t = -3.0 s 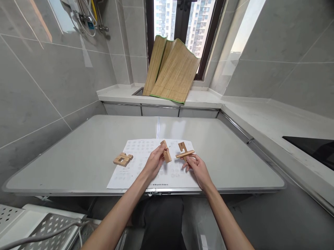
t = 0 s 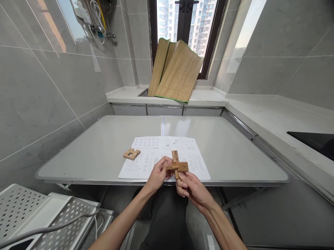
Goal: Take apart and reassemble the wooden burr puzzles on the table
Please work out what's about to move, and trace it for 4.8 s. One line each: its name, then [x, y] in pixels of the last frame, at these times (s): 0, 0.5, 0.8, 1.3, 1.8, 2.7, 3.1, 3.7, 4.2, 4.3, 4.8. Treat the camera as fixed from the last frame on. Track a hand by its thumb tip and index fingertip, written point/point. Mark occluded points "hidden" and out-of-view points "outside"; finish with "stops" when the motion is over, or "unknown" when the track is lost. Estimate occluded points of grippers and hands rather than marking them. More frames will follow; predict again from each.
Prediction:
brown notched wooden slat: [178, 167] [179, 175] [180, 174] [184, 147] [189, 140] [189, 136] stops
brown wooden slat with narrow side notch: [176, 160] [178, 170] [178, 168] [183, 145] [188, 139] stops
brown wooden slat with central slot: [175, 167] [176, 175] [177, 175] [184, 147] [188, 141] [188, 137] stops
pale wooden block burr puzzle: [131, 154] [131, 154] [131, 154] [133, 156] [136, 157] [162, 148] [160, 147] [160, 141] stops
left hand: [172, 161]/[171, 167] [172, 167]/[173, 174] [171, 168]/[173, 173] [141, 162]/[139, 155] [137, 157]/[132, 149] [164, 152]/[166, 142] [159, 154]/[158, 144] [160, 145]/[159, 136] [161, 148]/[161, 139] stops
right hand: [180, 172]/[177, 179] [178, 185]/[174, 191] [177, 185]/[176, 194] [179, 149]/[182, 158] [182, 142]/[185, 147] [163, 140]/[166, 145] [161, 145]/[166, 146] [164, 141]/[164, 140] [162, 142]/[164, 142] stops

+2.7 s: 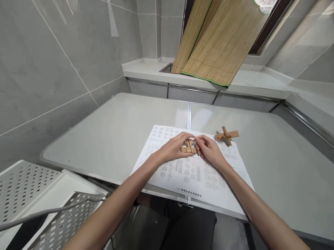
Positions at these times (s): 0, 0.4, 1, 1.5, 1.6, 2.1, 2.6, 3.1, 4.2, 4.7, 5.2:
pale wooden block burr puzzle: [189, 146] [186, 143] [187, 134] [188, 137] [187, 137] [188, 138] [180, 127] [182, 129] [187, 138] [188, 139] [187, 135]
left hand: [194, 155]/[197, 140] [184, 154]/[183, 139] [189, 143]/[186, 129] [190, 148]/[190, 134] [190, 149]/[190, 134] [190, 148]/[190, 133] [185, 134]/[181, 124] [188, 137]/[183, 125] [192, 146]/[189, 131] [191, 144]/[191, 132] [193, 142]/[190, 127]
right hand: [195, 137]/[195, 143] [190, 144]/[195, 145] [195, 138]/[192, 135] [192, 139]/[192, 138] [191, 139]/[192, 138] [191, 139]/[193, 139] [186, 147]/[185, 143] [194, 135]/[189, 137] [197, 133]/[195, 139] [195, 137]/[193, 139] [194, 135]/[190, 135]

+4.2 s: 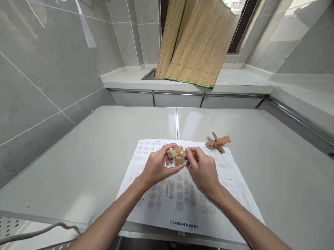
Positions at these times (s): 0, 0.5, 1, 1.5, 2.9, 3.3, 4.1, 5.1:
pale wooden block burr puzzle: [177, 154] [179, 155] [177, 150] [180, 154] [200, 142] stops
left hand: [183, 166]/[177, 148] [182, 164]/[180, 149] [183, 163]/[179, 143] [184, 166]/[184, 145] [169, 143]/[169, 154] [169, 145]/[167, 155] [175, 145]/[170, 156] [174, 151]/[172, 161]
right hand: [187, 150]/[186, 155] [185, 155]/[183, 156] [184, 153]/[180, 151] [185, 149]/[190, 163] [181, 152]/[185, 159] [183, 158]/[183, 165] [196, 158]/[195, 163] [203, 154]/[205, 160]

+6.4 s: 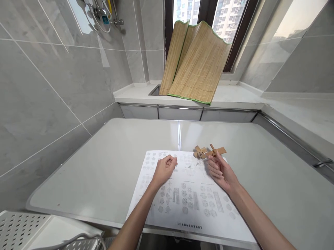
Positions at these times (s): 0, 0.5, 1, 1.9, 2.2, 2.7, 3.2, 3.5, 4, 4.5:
brown notched wooden slat: [218, 151] [218, 151] [221, 147] [204, 161] [198, 154] [196, 156] [195, 158] [196, 158] [197, 156] [196, 153]
brown wooden slat with narrow side notch: hidden hidden hidden [199, 160] [192, 157] [189, 158] [189, 163] [190, 163] [190, 163] [189, 160]
brown wooden slat with central slot: [214, 151] [215, 151] [217, 148] [198, 163] [193, 159] [194, 162] [195, 165] [194, 166] [196, 165] [196, 159]
left hand: [178, 158]/[176, 167] [177, 159]/[176, 168] [177, 159]/[175, 168] [202, 166]/[208, 156] [196, 162]/[200, 151] [202, 169]/[194, 147] [202, 174]/[199, 154] [202, 175]/[199, 154] [205, 175]/[196, 149] [202, 165]/[192, 144]
right hand: [216, 152]/[211, 159] [218, 154]/[218, 154] [221, 152]/[220, 157] [205, 171]/[208, 180] [202, 162]/[203, 171] [203, 155]/[202, 160] [202, 156]/[201, 161] [202, 157]/[201, 161] [202, 156]/[202, 161] [204, 155]/[202, 157]

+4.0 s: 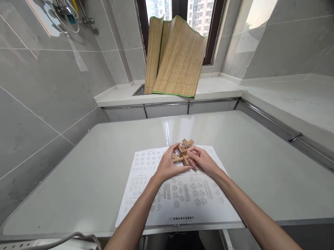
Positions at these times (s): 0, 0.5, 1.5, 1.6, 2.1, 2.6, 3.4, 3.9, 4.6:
brown notched wooden slat: [183, 151] [181, 148] [171, 153] [168, 159] [146, 162] [141, 164] stops
brown wooden slat with narrow side notch: [179, 159] [177, 156] [175, 166] [175, 167] [176, 170] [177, 173] [184, 173] [181, 175] [182, 175]
brown wooden slat with central slot: [185, 160] [184, 154] [180, 163] [180, 163] [181, 168] [184, 170] [183, 177] [187, 173] [190, 172]
left hand: [192, 168]/[182, 144] [188, 159]/[177, 141] [172, 146]/[167, 140] [171, 147]/[167, 141] [145, 152]/[147, 150] [169, 164]/[169, 161] [176, 173]/[174, 173] stops
right hand: [187, 151]/[188, 156] [188, 149]/[188, 152] [184, 156]/[184, 159] [184, 157]/[184, 159] [184, 159]/[184, 162] [186, 162]/[184, 164] [188, 167]/[178, 170] [188, 166]/[182, 167] [189, 166]/[185, 163]

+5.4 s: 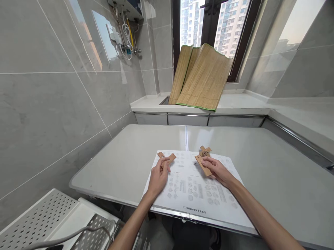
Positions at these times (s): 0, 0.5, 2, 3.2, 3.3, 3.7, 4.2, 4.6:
brown wooden slat with central slot: [203, 166] [200, 169] [167, 156] stops
pale wooden block burr puzzle: [205, 151] [205, 151] [205, 151] [195, 174] [192, 178] [195, 193] [199, 186] [195, 174]
left hand: [167, 162]/[169, 160] [163, 166]/[163, 161] [152, 169]/[155, 166] [181, 185]/[178, 166] [191, 195]/[188, 170] [203, 214]/[200, 185] [209, 204]/[202, 180] [205, 184]/[202, 171]
right hand: [202, 162]/[199, 163] [199, 165]/[198, 167] [182, 154]/[183, 155] [201, 179]/[201, 174] [201, 187]/[200, 180] [206, 206]/[201, 208] [201, 202]/[203, 198] [197, 184]/[198, 176]

